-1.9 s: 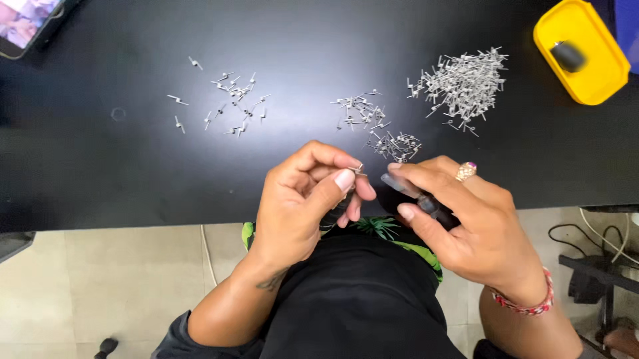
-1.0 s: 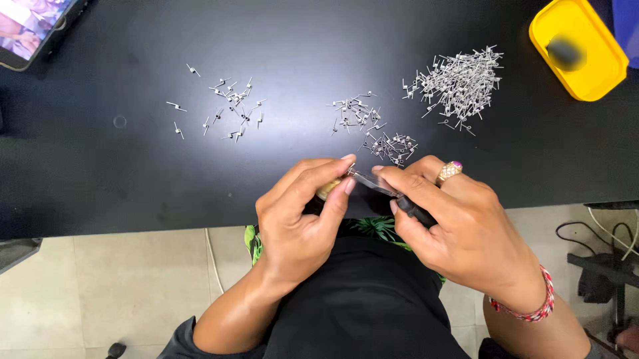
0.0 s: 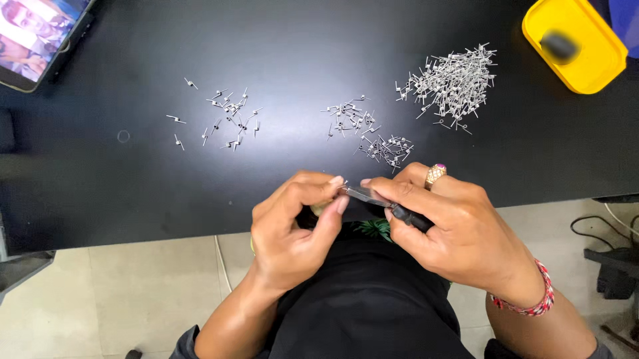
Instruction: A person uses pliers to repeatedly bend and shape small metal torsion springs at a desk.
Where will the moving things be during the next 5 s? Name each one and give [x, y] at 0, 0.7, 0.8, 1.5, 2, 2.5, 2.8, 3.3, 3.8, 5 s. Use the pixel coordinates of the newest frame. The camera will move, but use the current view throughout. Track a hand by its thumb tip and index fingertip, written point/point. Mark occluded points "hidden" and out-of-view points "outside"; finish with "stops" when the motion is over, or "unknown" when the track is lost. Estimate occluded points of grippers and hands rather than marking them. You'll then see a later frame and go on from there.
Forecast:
black-handled pliers: [391, 207] [401, 208] [398, 207] [404, 209] [421, 166] [418, 169] [448, 200] [423, 200] [395, 196] [392, 214]
pin tool with yellow and black handle: [319, 206] [317, 205] [317, 208] [273, 229] [205, 182] [316, 197] [360, 212] [331, 212] [328, 210] [325, 227]
small metal torsion spring: [344, 185] [337, 197] [338, 199] [309, 228] hidden hidden hidden hidden hidden hidden
small metal torsion spring: hidden hidden hidden hidden hidden hidden [396, 200] [352, 179] [348, 178] [346, 201]
left hand: [340, 197]/[335, 195] [334, 203]/[330, 172] [337, 207]/[334, 199] [307, 224]/[305, 220] [199, 148]/[201, 151] [326, 196]/[332, 183] [378, 209]/[377, 193] [342, 184]/[345, 181] [338, 185]/[341, 181] [343, 211]/[329, 212]
right hand: [394, 209]/[369, 187] [398, 206]/[378, 186] [400, 207]/[374, 184] [406, 208]/[392, 193] [431, 155]/[405, 160] [431, 161]/[407, 164] [401, 203]/[418, 189] [402, 202]/[403, 184] [392, 193]/[374, 174] [395, 213]/[370, 198]

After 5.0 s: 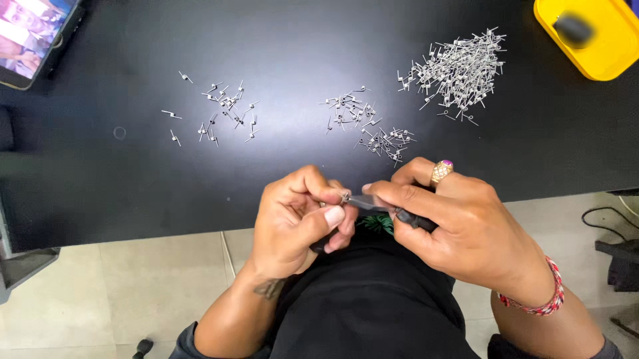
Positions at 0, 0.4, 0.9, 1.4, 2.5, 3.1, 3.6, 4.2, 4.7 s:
black-handled pliers: [393, 210] [407, 203] [392, 213] [431, 191] [456, 178] [411, 197] [395, 191] [394, 199] [399, 207]
pin tool with yellow and black handle: [323, 224] [319, 208] [309, 213] [258, 221] [357, 202] [322, 205] [324, 207] [309, 193] [329, 205]
small metal torsion spring: [345, 197] [340, 190] [346, 206] [303, 221] hidden hidden hidden hidden hidden
small metal torsion spring: hidden hidden hidden hidden [395, 187] [341, 170] [347, 174] [347, 182] [349, 188]
left hand: [341, 208]/[327, 209] [337, 195]/[334, 169] [339, 209]/[337, 205] [292, 213]/[292, 213] [379, 197]/[381, 176] [330, 176]/[336, 171] [338, 183]/[353, 165] [337, 175]/[340, 181] [347, 203]/[337, 203]
right hand: [396, 209]/[370, 194] [408, 198]/[383, 182] [390, 205]/[370, 187] [426, 195]/[421, 183] [406, 190]/[432, 172] [396, 199]/[388, 172] [392, 187]/[373, 169] [397, 205]/[374, 180] [393, 211]/[378, 186]

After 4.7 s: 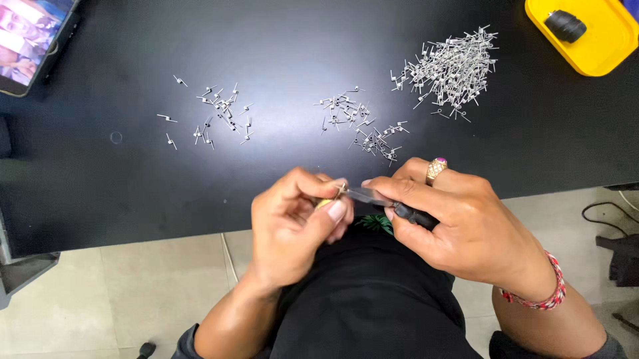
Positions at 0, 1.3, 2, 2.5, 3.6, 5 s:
black-handled pliers: [393, 206] [393, 221] [387, 237] [415, 202] [409, 212] [386, 218]
pin tool with yellow and black handle: [323, 205] [294, 228] [287, 249] [197, 186] [319, 220] [311, 219]
small metal torsion spring: [342, 188] [332, 225] [324, 248] hidden hidden hidden
small metal torsion spring: hidden hidden hidden [397, 182] [338, 189] [337, 201]
left hand: [341, 204]/[331, 203] [327, 220]/[326, 220] [321, 241]/[317, 242] [185, 147]/[188, 151] [328, 196]/[333, 194] [326, 192]/[331, 203]
right hand: [387, 211]/[372, 185] [400, 210]/[370, 197] [390, 228]/[367, 210] [412, 186]/[401, 192] [401, 210]/[383, 185] [393, 221]/[358, 200]

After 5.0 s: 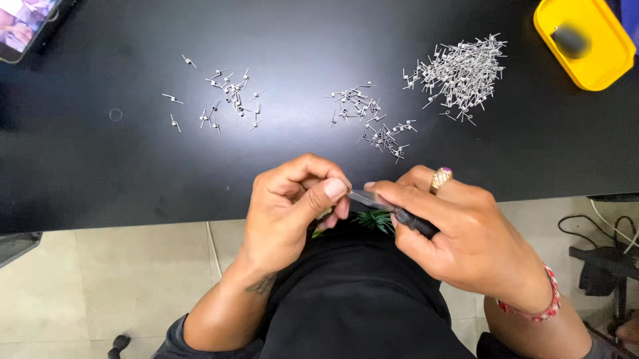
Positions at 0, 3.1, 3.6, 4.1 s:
black-handled pliers: [395, 211] hidden hidden [430, 142]

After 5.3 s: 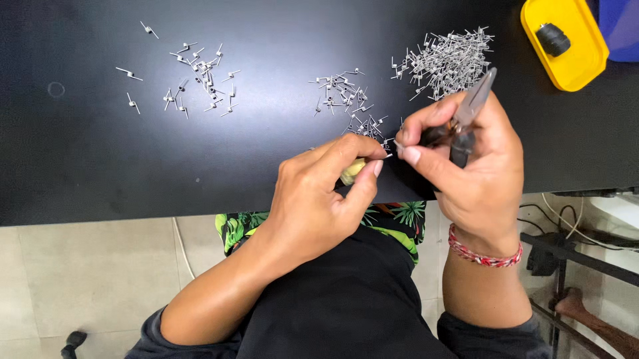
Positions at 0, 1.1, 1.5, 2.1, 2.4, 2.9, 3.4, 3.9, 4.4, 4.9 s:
black-handled pliers: [463, 128] [390, 173] [393, 173] [393, 182] [392, 192] [400, 189] [383, 210] [429, 130] [455, 150] [429, 172]
pin tool with yellow and black handle: [352, 171] [319, 188] [311, 165] [313, 180] [314, 206] [306, 182] [292, 203] [171, 147] [336, 188] [334, 183]
small metal torsion spring: [398, 146] [342, 147] [342, 145] [344, 154] [345, 170] [338, 170] [334, 205] hidden hidden hidden
small metal torsion spring: hidden [406, 125] [406, 125] [406, 125] [406, 125] [406, 125] [406, 125] [406, 125] [393, 164] [367, 165]
left hand: [372, 163]/[379, 157] [332, 155]/[335, 151] [338, 157]/[340, 141] [342, 174]/[331, 158] [335, 187]/[323, 183] [335, 179]/[331, 162] [325, 205]/[326, 201] [182, 97]/[173, 101] [361, 182]/[366, 172] [360, 171]/[361, 168]
right hand: [403, 144]/[435, 126] [384, 176]/[368, 148] [389, 178]/[378, 153] [392, 184]/[374, 160] [393, 189]/[369, 169] [396, 185]/[376, 159] [387, 196]/[361, 182] [425, 129]/[423, 124] [402, 160]/[427, 148] [403, 179]/[405, 163]

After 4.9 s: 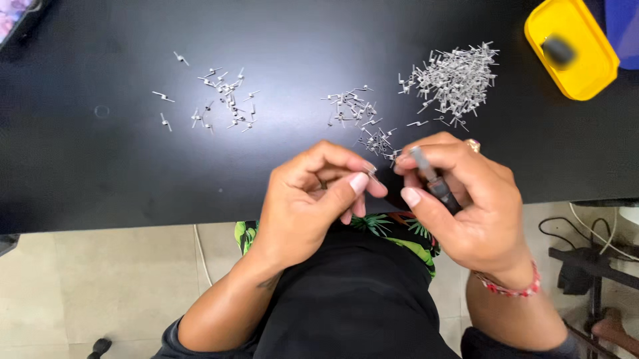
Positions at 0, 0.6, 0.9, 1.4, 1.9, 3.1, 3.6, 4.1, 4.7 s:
black-handled pliers: [431, 178] [404, 184] [403, 185] [396, 198] [398, 203] [402, 223] [451, 140] [455, 147] [437, 170]
pin tool with yellow and black handle: [341, 189] [335, 197] [328, 178] [319, 191] [326, 215] [299, 228] [192, 164] [342, 185] [355, 191]
small metal torsion spring: [371, 173] [358, 163] [355, 159] [351, 178] [353, 185] [340, 230] hidden hidden hidden
small metal torsion spring: [417, 124] [417, 124] [417, 124] [417, 124] [417, 124] [417, 124] [417, 124] [403, 150] [388, 176]
left hand: [365, 178]/[367, 175] [352, 173]/[356, 161] [352, 170]/[356, 153] [343, 169]/[344, 178] [346, 200]/[335, 195] [337, 223]/[333, 222] [180, 119]/[180, 118] [365, 181]/[370, 166] [379, 184]/[378, 162]
right hand: [407, 185]/[408, 170] [398, 186]/[387, 165] [405, 188]/[392, 167] [403, 202]/[377, 181] [403, 203]/[379, 186] [405, 210]/[383, 199] [453, 137]/[442, 132] [411, 148]/[429, 139] [398, 178]/[414, 161]

